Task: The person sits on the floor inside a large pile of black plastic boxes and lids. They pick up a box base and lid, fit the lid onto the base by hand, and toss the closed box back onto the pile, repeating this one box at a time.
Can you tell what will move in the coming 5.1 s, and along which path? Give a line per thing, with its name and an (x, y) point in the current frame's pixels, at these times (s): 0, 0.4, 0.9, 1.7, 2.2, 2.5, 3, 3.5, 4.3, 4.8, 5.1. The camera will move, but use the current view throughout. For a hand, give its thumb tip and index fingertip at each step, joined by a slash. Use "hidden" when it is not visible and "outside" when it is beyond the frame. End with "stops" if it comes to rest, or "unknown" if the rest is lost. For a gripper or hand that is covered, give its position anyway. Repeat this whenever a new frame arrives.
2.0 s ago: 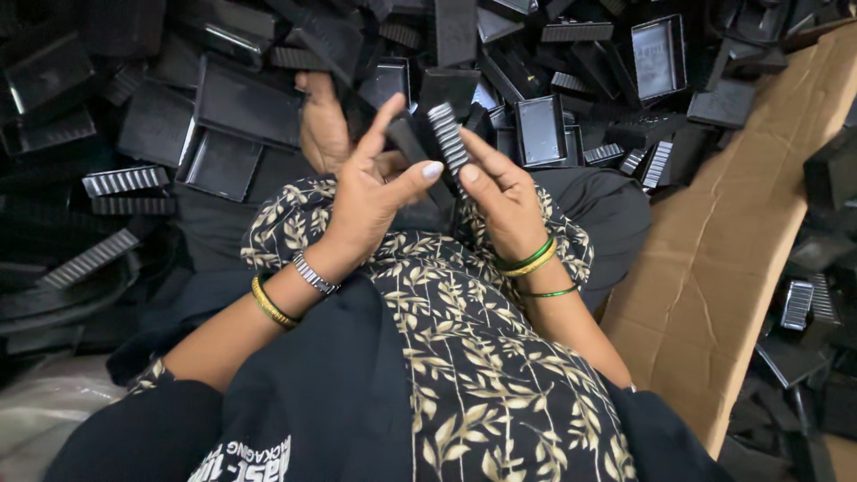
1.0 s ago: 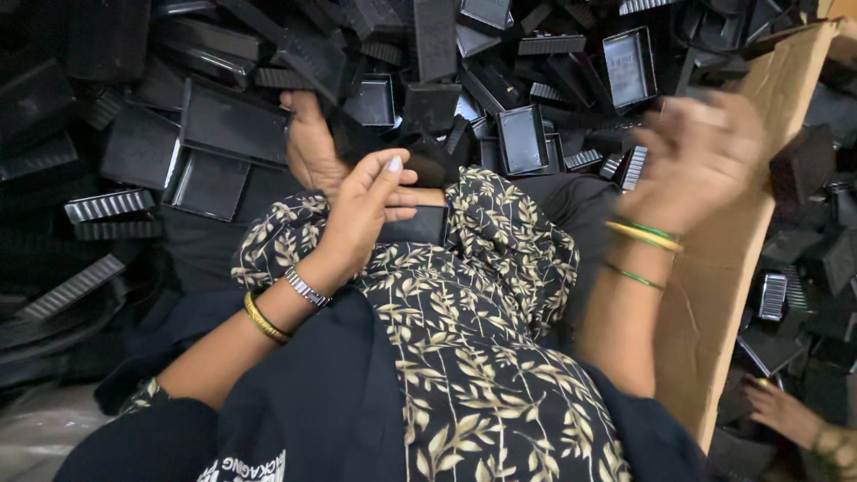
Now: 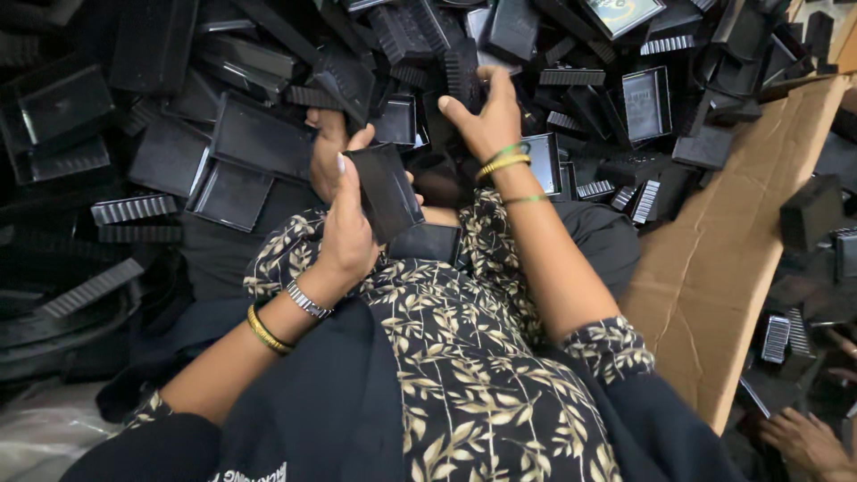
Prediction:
black plastic box lid: (384, 191) (398, 196) (422, 196) hidden hidden hidden hidden hidden hidden hidden hidden
black ribbed plastic box base: (461, 78) (442, 102) (441, 187) hidden hidden hidden hidden hidden hidden hidden hidden
black plastic box lid: (540, 163) (540, 163) (540, 163) (540, 163) (519, 163) (508, 161) (469, 136) (391, 173) (408, 181) (438, 211) (639, 143)
black ribbed plastic box base: hidden hidden hidden hidden hidden hidden hidden (442, 112) (438, 175) (454, 197) (649, 128)
left hand: (337, 163)/(367, 132) (358, 160)/(386, 133) (433, 202)/(420, 139) (395, 178)/(417, 174) (404, 195)/(421, 191) (411, 198)/(428, 195) (397, 186)/(419, 176) (350, 162)/(400, 141) (417, 196)/(387, 128) (407, 179)/(424, 161) (413, 180)/(424, 158)
right hand: (445, 99)/(481, 69) (432, 137)/(464, 89) (453, 219)/(451, 170) (767, 191)/(747, 184) (543, 168)/(546, 157) (525, 168)/(542, 152) (505, 153)/(506, 156) (438, 134)/(466, 101) (445, 208)/(449, 155) (455, 224)/(447, 192) (663, 163)/(645, 158)

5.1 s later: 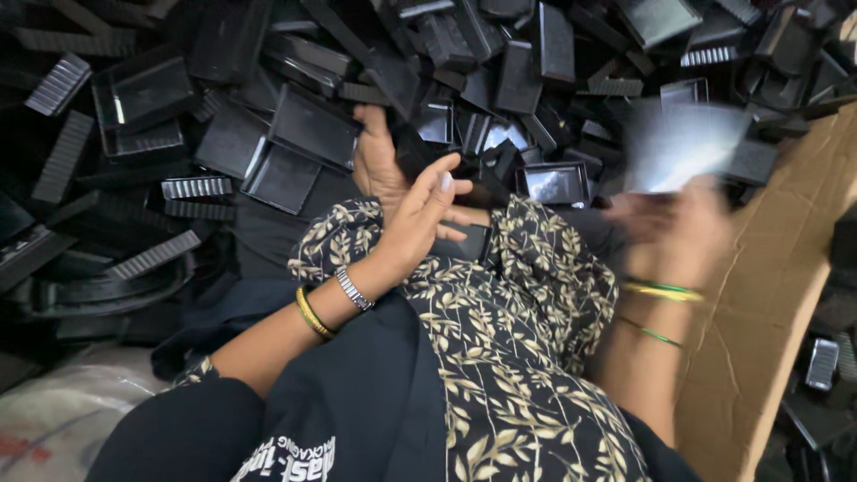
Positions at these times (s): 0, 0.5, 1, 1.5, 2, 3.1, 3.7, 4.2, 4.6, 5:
black plastic box lid: hidden hidden (448, 29) (570, 140) (441, 196) (461, 201) (472, 218) hidden hidden hidden
black ribbed plastic box base: hidden hidden hidden (505, 119) (494, 120) (502, 207) (491, 209) hidden hidden hidden
black plastic box lid: hidden hidden hidden hidden hidden hidden hidden hidden (531, 165) (429, 185)
left hand: (448, 183)/(458, 163) (451, 184)/(467, 173) (439, 184)/(455, 172) (458, 195)/(472, 191) (409, 166)/(439, 143) (470, 217)/(462, 155) (448, 195)/(459, 171) (448, 191)/(455, 171) (446, 193)/(467, 193) (393, 162)/(421, 137)
right hand: (703, 176)/(683, 171) (447, 48)/(459, 5) (439, 53)/(462, 26) (561, 143)/(573, 124) (498, 120)/(508, 85) (499, 211)/(502, 178) (492, 238)/(486, 203) outside (522, 175)/(526, 172) (469, 129)/(475, 109)

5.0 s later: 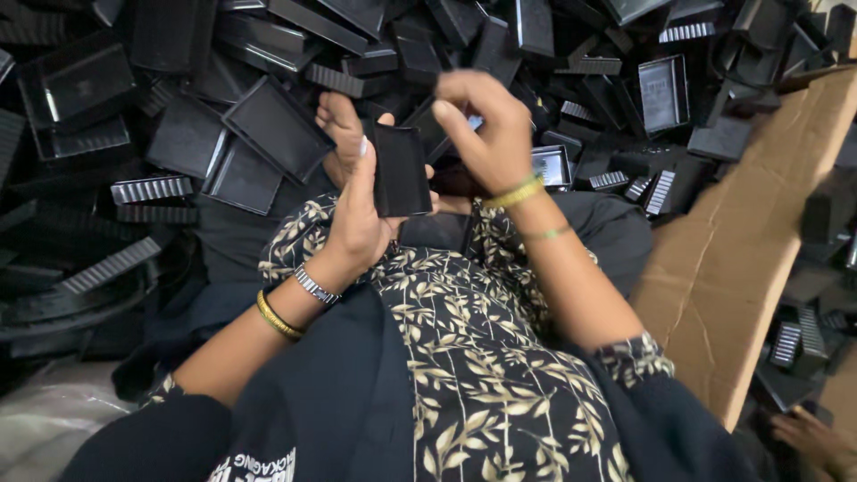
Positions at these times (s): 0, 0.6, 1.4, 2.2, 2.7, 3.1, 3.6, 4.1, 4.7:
black plastic box lid: (400, 170) (405, 163) (441, 199) hidden hidden hidden hidden hidden hidden
black ribbed plastic box base: hidden (467, 157) (458, 188) hidden hidden hidden hidden hidden hidden
black plastic box lid: hidden hidden (494, 149) (489, 142) (391, 170) (402, 188) (417, 169) (440, 193) hidden
black ribbed plastic box base: hidden hidden hidden hidden (535, 18) (525, 33) (452, 158) (462, 184) hidden
left hand: (361, 148)/(389, 120) (415, 175)/(395, 114) (416, 174)/(429, 152) (423, 184)/(437, 172) (393, 172)/(427, 177) (366, 158)/(396, 129) (425, 183)/(408, 122) (407, 169)/(423, 145) (418, 171)/(432, 155)
right hand: (439, 111)/(444, 90) (514, 164)/(513, 128) (449, 227)/(447, 193) (478, 167)/(500, 107) (426, 194)/(427, 171) (502, 68)/(535, 25) (469, 208)/(470, 152) (454, 220)/(456, 174) (846, 167)/outside

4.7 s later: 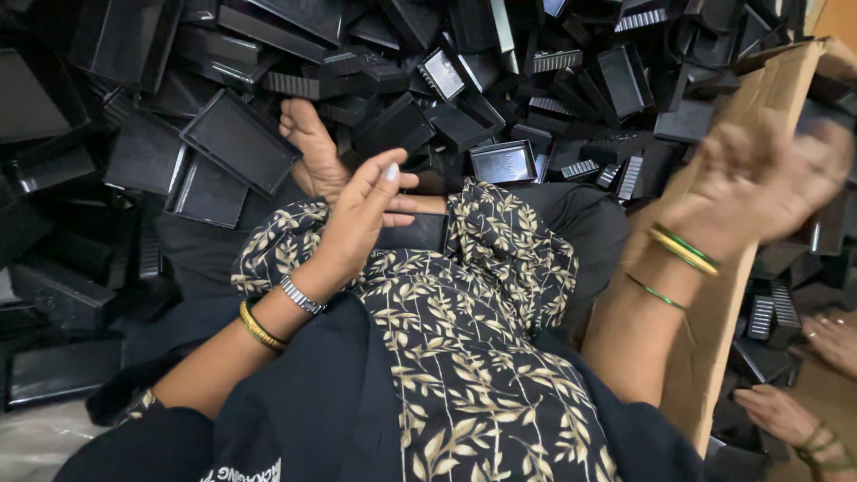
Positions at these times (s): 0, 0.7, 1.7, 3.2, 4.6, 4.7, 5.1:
black plastic box lid: hidden (448, 78) (373, 173) (684, 117) hidden hidden hidden
black ribbed plastic box base: hidden (492, 43) (456, 182) (693, 107) hidden hidden hidden
black plastic box lid: hidden hidden hidden hidden hidden (347, 168) (374, 185)
left hand: (389, 173)/(403, 156) (387, 181)/(402, 169) (371, 164)/(336, 118) (386, 174)/(396, 152) (336, 158)/(388, 158) (328, 160)/(377, 155) (331, 157)/(375, 153)
right hand: (795, 142)/(831, 130) (478, 69)/(500, 34) (456, 188)/(465, 152) (671, 164)/(666, 165) (364, 182)/(357, 159) (372, 192)/(365, 159) (456, 126)/(479, 82)

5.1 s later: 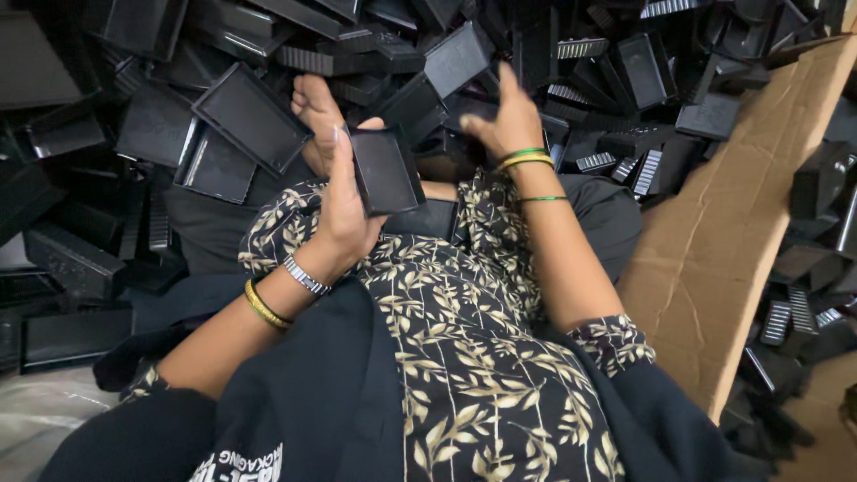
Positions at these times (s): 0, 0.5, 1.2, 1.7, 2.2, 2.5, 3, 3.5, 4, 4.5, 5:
black plastic box lid: (386, 170) (410, 174) (421, 175) (426, 180) (444, 217) outside hidden hidden hidden hidden hidden
black ribbed plastic box base: (471, 112) (430, 168) (438, 167) (436, 174) (459, 208) outside hidden hidden hidden hidden hidden
black plastic box lid: hidden hidden hidden hidden hidden hidden hidden hidden (407, 139) (388, 172) (390, 176)
black ribbed plastic box base: hidden hidden hidden hidden hidden hidden hidden hidden (542, 51) (540, 36) (420, 180)
left hand: (343, 140)/(388, 138) (413, 166)/(394, 114) (428, 175)/(410, 119) (427, 185)/(410, 122) (425, 188)/(433, 179) (406, 176)/(413, 155) (391, 179)/(404, 167) (400, 174)/(396, 149) (394, 175)/(371, 124) (369, 156)/(379, 117) (365, 154)/(379, 117)
right hand: (472, 114)/(498, 69) (437, 209)/(442, 147) (422, 221)/(445, 143) (427, 217)/(440, 155) (467, 224)/(463, 203) (832, 210)/(826, 188) unknown

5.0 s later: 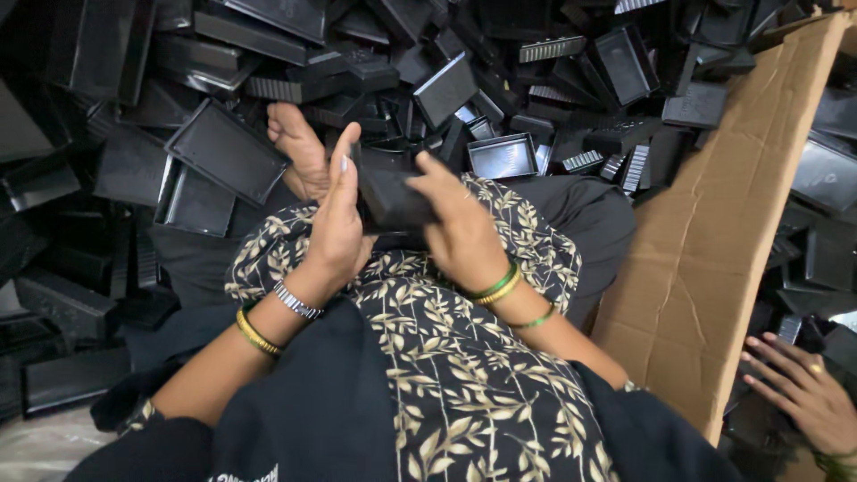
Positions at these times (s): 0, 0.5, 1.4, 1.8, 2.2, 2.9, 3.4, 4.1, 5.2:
black plastic box lid: (375, 187) (399, 186) (769, 139) hidden hidden hidden hidden hidden hidden
black ribbed plastic box base: (402, 191) (418, 173) (776, 132) hidden hidden hidden hidden hidden hidden
black plastic box lid: hidden hidden hidden hidden (439, 161) (361, 182) (392, 190) (386, 185) hidden
black ribbed plastic box base: hidden hidden hidden hidden hidden (462, 47) (414, 170) (395, 178) hidden
left hand: (348, 169)/(360, 130) (394, 180)/(381, 124) (347, 156)/(349, 128) (348, 160)/(348, 134) (410, 192)/(394, 147) (307, 158)/(347, 129) (388, 180)/(374, 131) (380, 172)/(368, 126) (374, 172)/(383, 155)
right hand: (435, 218)/(422, 176) (433, 203)/(429, 159) (759, 155)/(709, 138) (450, 170)/(463, 122) (443, 173)/(452, 142) (478, 99)/(457, 51) (451, 197)/(440, 148) (397, 228)/(408, 164) (438, 117)/(443, 101)

